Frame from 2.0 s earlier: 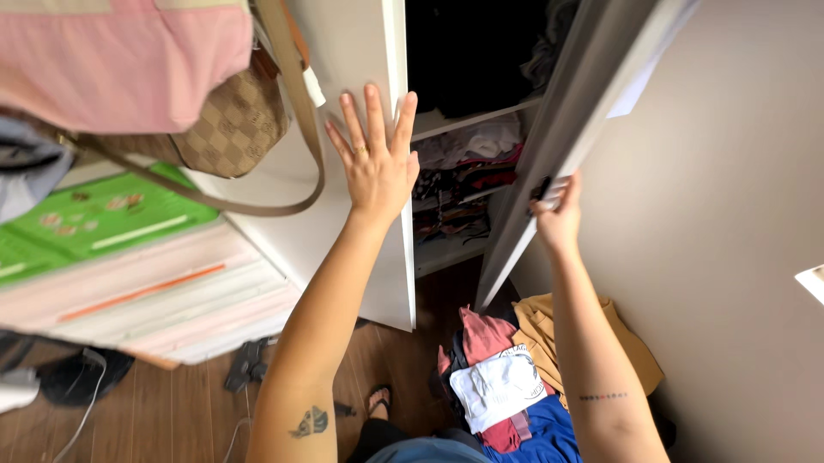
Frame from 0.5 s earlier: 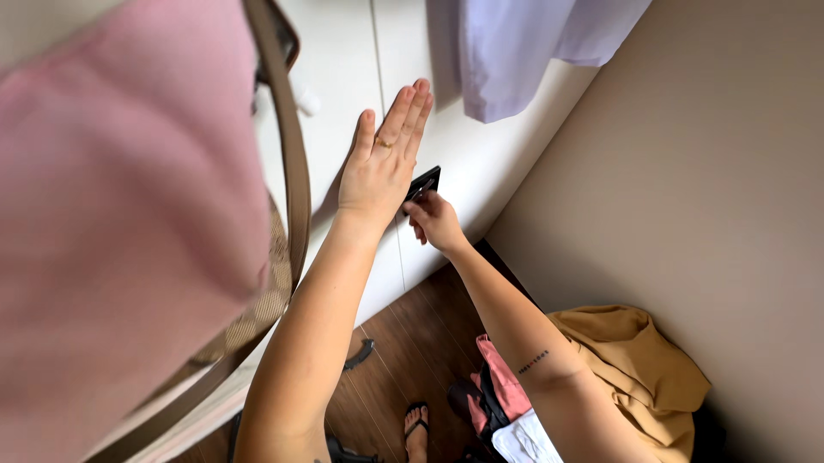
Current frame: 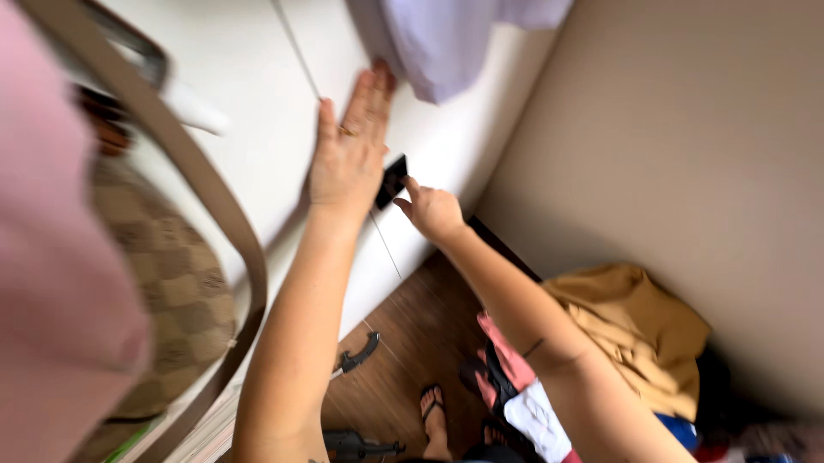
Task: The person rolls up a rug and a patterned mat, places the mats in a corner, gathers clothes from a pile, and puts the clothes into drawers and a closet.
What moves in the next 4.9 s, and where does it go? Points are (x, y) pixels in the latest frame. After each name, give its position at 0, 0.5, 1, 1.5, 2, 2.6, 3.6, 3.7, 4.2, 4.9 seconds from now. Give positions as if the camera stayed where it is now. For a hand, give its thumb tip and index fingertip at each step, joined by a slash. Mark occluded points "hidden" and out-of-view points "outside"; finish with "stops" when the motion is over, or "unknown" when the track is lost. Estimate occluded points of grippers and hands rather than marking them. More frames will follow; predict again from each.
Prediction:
white wardrobe door with black handle: (431, 141) (495, 174) stops
white printed shirt: (537, 422) (537, 422) (562, 364) (531, 340) (471, 359) (505, 362) (522, 348) (519, 348) (554, 325) (535, 315)
bundle of navy blue shorts: (676, 431) (676, 431) (676, 431) (676, 431) (676, 431) (749, 364) (788, 359) (788, 356) outside outside
left hand: (378, 137)/(385, 75) (479, 305)/(475, 267) (516, 358)/(498, 327) (483, 345)/(473, 328) (441, 366)/(432, 349) (474, 368)/(467, 351) (494, 351)/(483, 332) (494, 349)/(483, 329) (525, 329)/(509, 292) (564, 358)/(552, 346)
right hand: (401, 204)/(410, 185) (621, 365)/(628, 349) outside/(595, 456) (536, 395)/(552, 385) (550, 385)/(572, 376) (557, 386)/(580, 399) (561, 373)/(576, 377) (545, 365)/(586, 373) (633, 390)/(639, 365) (610, 394)/(600, 374)

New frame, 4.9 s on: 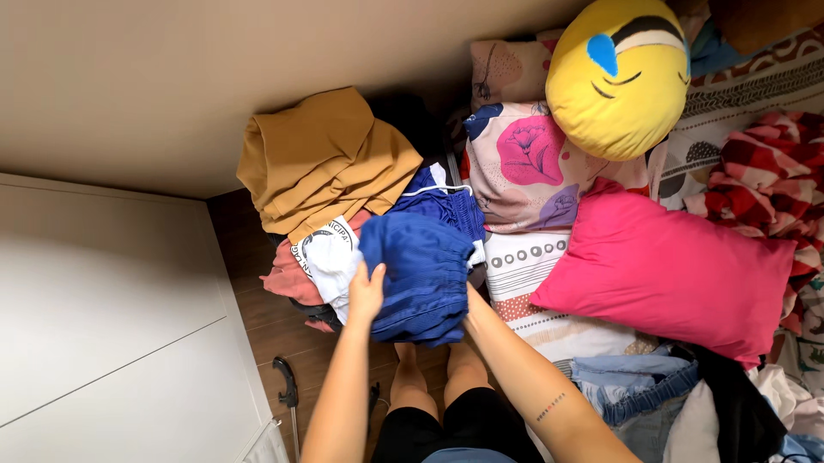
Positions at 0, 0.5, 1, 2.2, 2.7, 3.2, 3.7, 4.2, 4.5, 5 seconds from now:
white printed shirt: (330, 261) (330, 261) (330, 261) (330, 261) (330, 261) (309, 281) (391, 333) outside outside outside
bundle of navy blue shorts: (416, 277) (450, 250) (417, 224) (412, 253) (178, 383) (182, 396) (236, 444) outside outside outside
bright blue shorts: hidden (492, 306) (506, 260) (530, 256) (398, 239) (398, 239) (398, 239) (398, 239) hidden hidden
left hand: (381, 267)/(372, 260) (392, 240)/(394, 238) (398, 241)/(389, 235) (420, 256)/(411, 244) (247, 369)/(226, 350) (213, 394)/(183, 380) (266, 379)/(253, 356) outside outside outside
right hand: (423, 264)/(413, 249) (492, 269)/(484, 257) (535, 233)/(500, 227) (543, 232)/(526, 198) (435, 262)/(442, 234) (328, 280)/(353, 258) (400, 318)/(404, 296) outside outside outside

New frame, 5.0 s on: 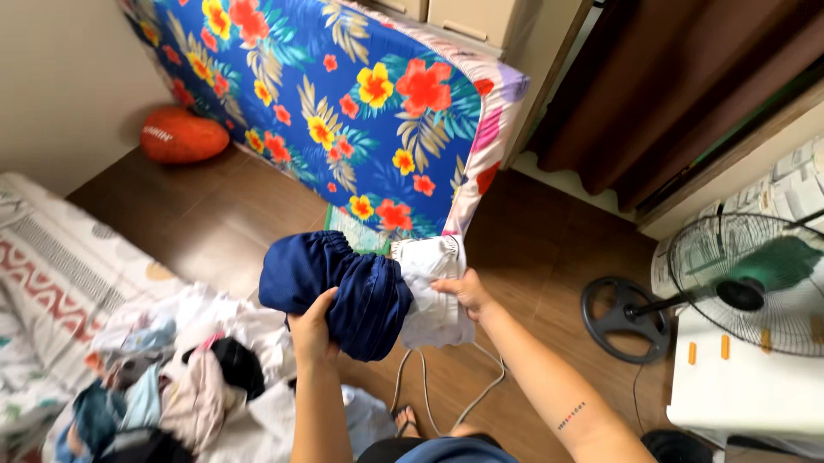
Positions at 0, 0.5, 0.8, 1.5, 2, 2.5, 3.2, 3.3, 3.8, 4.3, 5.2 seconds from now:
white printed shirt: (433, 289) (464, 109) (472, 83) (434, 107) (376, 100) (379, 71) (349, 119) (345, 114) (373, 6) (409, 29) outside
bundle of navy blue shorts: (336, 291) (356, 157) (347, 137) (340, 25) (326, 57) (317, 64) (293, 62) (291, 61) outside (353, 77) (363, 59)
blue floral mattress: (341, 109) (341, 109) (341, 109) (344, 149) outside stops
wide beige drawer: hidden outside outside outside outside (385, 20) (384, 117) (384, 118) (374, 117) stops
left hand: (331, 290)/(316, 271) (352, 157)/(333, 144) (345, 135)/(326, 127) (340, 23)/(320, 9) (322, 53)/(316, 52) (313, 62)/(308, 58) (294, 62)/(280, 58) (291, 61)/(275, 57) outside (328, 68)/(325, 61) (339, 36)/(333, 27)
right hand: (434, 285)/(431, 276) (457, 141)/(459, 130) (465, 108)/(472, 92) (427, 138)/(414, 134) (384, 139)/(386, 134) (400, 105)/(394, 101) (357, 156)/(354, 155) (348, 153)/(349, 149) (390, 92)/(384, 67) (435, 104)/(439, 83) (392, 62)/(405, 47)

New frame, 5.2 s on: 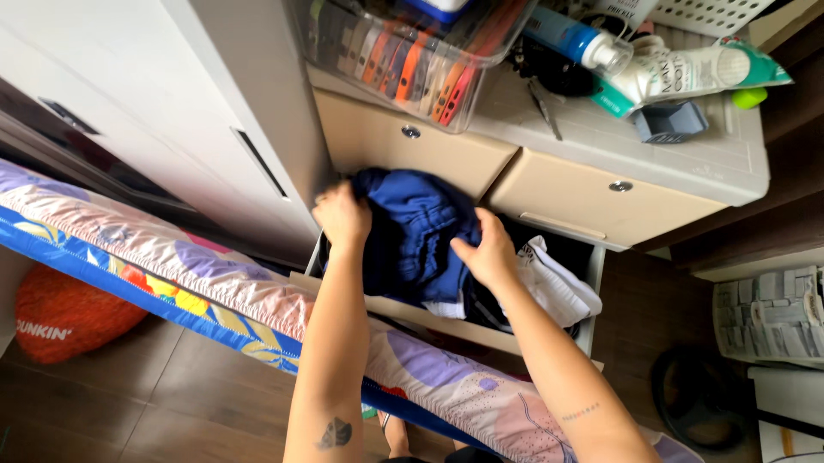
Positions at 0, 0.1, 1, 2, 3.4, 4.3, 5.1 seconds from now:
white printed shirt: (554, 283) (554, 283) (554, 283) (538, 318) (481, 288) (479, 276) (747, 360)
bundle of navy blue shorts: (412, 237) (404, 237) (373, 268) (401, 247) (403, 196) (403, 196) hidden
blue floral mattress: (257, 315) (257, 315) (257, 315) (257, 315) (257, 315) (257, 315) (339, 334)
wide beige drawer: (444, 328) (444, 328) (444, 328) (444, 328) (463, 243) (480, 237) (442, 252)
left hand: (365, 197)/(354, 185) (364, 208)/(355, 187) (424, 242)/(392, 213) (425, 278)/(385, 212) (436, 241)/(418, 185) (417, 200)/(397, 182) (500, 359)/(535, 325)
right hand: (459, 241)/(476, 212) (442, 249)/(460, 211) (421, 294)/(433, 258) (514, 300)/(530, 263) (481, 286)/(476, 249) (476, 270)/(486, 236) (695, 328)/(740, 282)

